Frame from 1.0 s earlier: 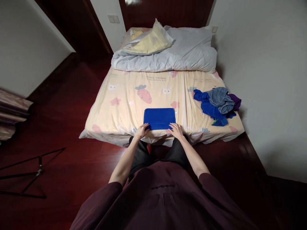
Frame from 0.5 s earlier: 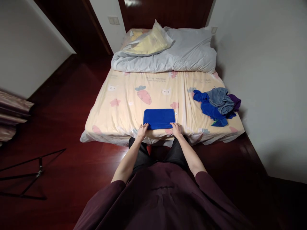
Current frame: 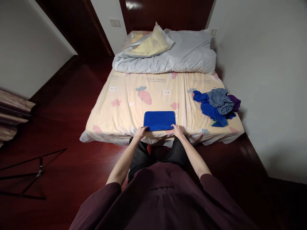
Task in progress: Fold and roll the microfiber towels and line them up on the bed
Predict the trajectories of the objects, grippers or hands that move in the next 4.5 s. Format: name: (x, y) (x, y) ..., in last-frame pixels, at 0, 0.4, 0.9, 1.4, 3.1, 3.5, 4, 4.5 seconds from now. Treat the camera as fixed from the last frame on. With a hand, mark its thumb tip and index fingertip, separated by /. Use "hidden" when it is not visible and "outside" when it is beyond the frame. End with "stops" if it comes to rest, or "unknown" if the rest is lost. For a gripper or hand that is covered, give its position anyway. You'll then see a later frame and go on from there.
left hand: (145, 132)/(149, 127) (144, 131)/(148, 127) (145, 127)/(145, 126) (145, 127)/(145, 126) (144, 125)/(144, 126) (146, 129)/(147, 124) stops

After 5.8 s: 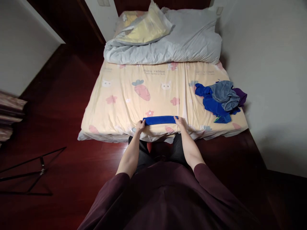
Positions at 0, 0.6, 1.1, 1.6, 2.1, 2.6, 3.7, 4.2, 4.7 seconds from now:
bright blue microfiber towel: (160, 120) (160, 120) (158, 120) (159, 119) (153, 114) (119, 104) (114, 107) stops
left hand: (144, 120)/(144, 123) (143, 120)/(140, 121) (154, 124)/(154, 125) (151, 115)/(150, 116) (146, 109)/(144, 108) (112, 102)/(109, 100) (102, 106)/(99, 102) (101, 109)/(99, 104) (101, 115)/(93, 104)
right hand: (174, 117)/(175, 119) (175, 117)/(178, 115) (166, 122)/(168, 116) (166, 123)/(168, 117) (157, 122)/(159, 113) (113, 112)/(115, 104) (104, 113)/(106, 105) (104, 113)/(106, 106) (107, 115)/(108, 103)

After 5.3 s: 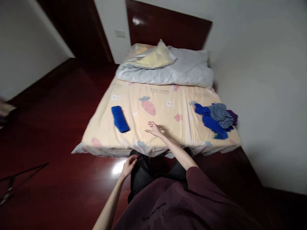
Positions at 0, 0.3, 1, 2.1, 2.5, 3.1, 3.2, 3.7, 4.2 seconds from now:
gray-blue microfiber towel: (221, 115) (221, 115) (224, 116) (192, 143) (194, 161) (197, 163) (196, 162) (183, 160) (176, 156)
left hand: (138, 159)/(138, 156) (143, 168)/(145, 166) (147, 165)/(147, 164) (181, 163)/(180, 163) (180, 164)/(178, 164) (151, 164)/(150, 164) (148, 163)/(147, 164) (124, 166)/(122, 167) (117, 158)/(113, 158)
right hand: (147, 130)/(149, 123) (182, 127)/(183, 124) (218, 131)/(220, 126) (184, 162)/(180, 161) (216, 160)/(213, 158) (251, 160)/(248, 159) (249, 159)/(246, 158) (245, 153)/(242, 153) unknown

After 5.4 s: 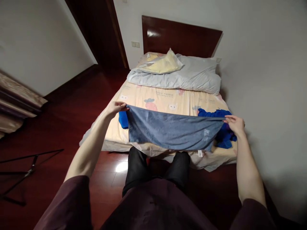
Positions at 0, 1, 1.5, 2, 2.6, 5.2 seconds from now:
gray-blue microfiber towel: (172, 130) (168, 127) (167, 129) (166, 130) (166, 130) (166, 126)
left hand: (129, 104)/(126, 106) (132, 135)/(133, 135) (129, 140)/(131, 142) (130, 131)/(134, 128) (119, 127)/(122, 127) (134, 132)/(131, 134)
right hand: (226, 119)/(225, 117) (204, 142)/(204, 141) (204, 149)/(202, 148) (203, 151)/(201, 149) (203, 151)/(200, 149) (198, 142)/(201, 144)

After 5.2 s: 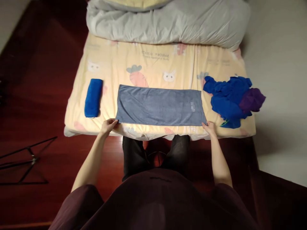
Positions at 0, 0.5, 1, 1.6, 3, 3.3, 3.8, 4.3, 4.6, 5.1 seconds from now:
gray-blue microfiber towel: (161, 107) (160, 110) (158, 113) stops
left hand: (120, 120)/(118, 121) (113, 126)/(107, 128) (109, 130)/(108, 130) (113, 99)/(113, 97) (117, 87)/(114, 86) (124, 103)/(123, 98) (123, 127)/(119, 119) (126, 130)/(130, 128) (131, 130)/(134, 129) (130, 133)/(133, 131)
right hand: (201, 122)/(205, 125) (202, 129)/(203, 130) (202, 131)/(204, 129) (201, 101)/(201, 99) (200, 93)/(199, 93) (189, 105)/(190, 99) (196, 125)/(198, 118) (194, 133)/(191, 130) (184, 132)/(180, 129) (182, 133)/(180, 132)

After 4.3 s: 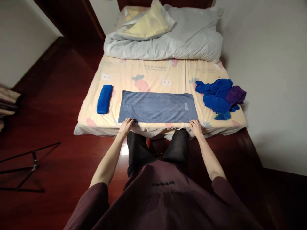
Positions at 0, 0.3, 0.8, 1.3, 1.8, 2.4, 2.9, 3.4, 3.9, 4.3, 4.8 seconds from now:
left hand: (132, 123)/(135, 122) (136, 124)/(138, 123) (134, 127)/(137, 125) (147, 115)/(147, 116) (150, 115)/(150, 117) (149, 114)/(149, 116) (133, 95)/(127, 91) (127, 112)/(123, 106) (139, 147)/(133, 141) (145, 146)/(141, 139) (144, 146)/(140, 139)
right hand: (191, 124)/(188, 122) (182, 124)/(179, 122) (181, 125)/(178, 125) (178, 120)/(176, 119) (179, 100)/(179, 96) (181, 98)/(185, 94) (181, 98)/(188, 95) (186, 105)/(190, 101) (186, 134)/(185, 131) (162, 140)/(161, 137) (159, 126)/(160, 126)

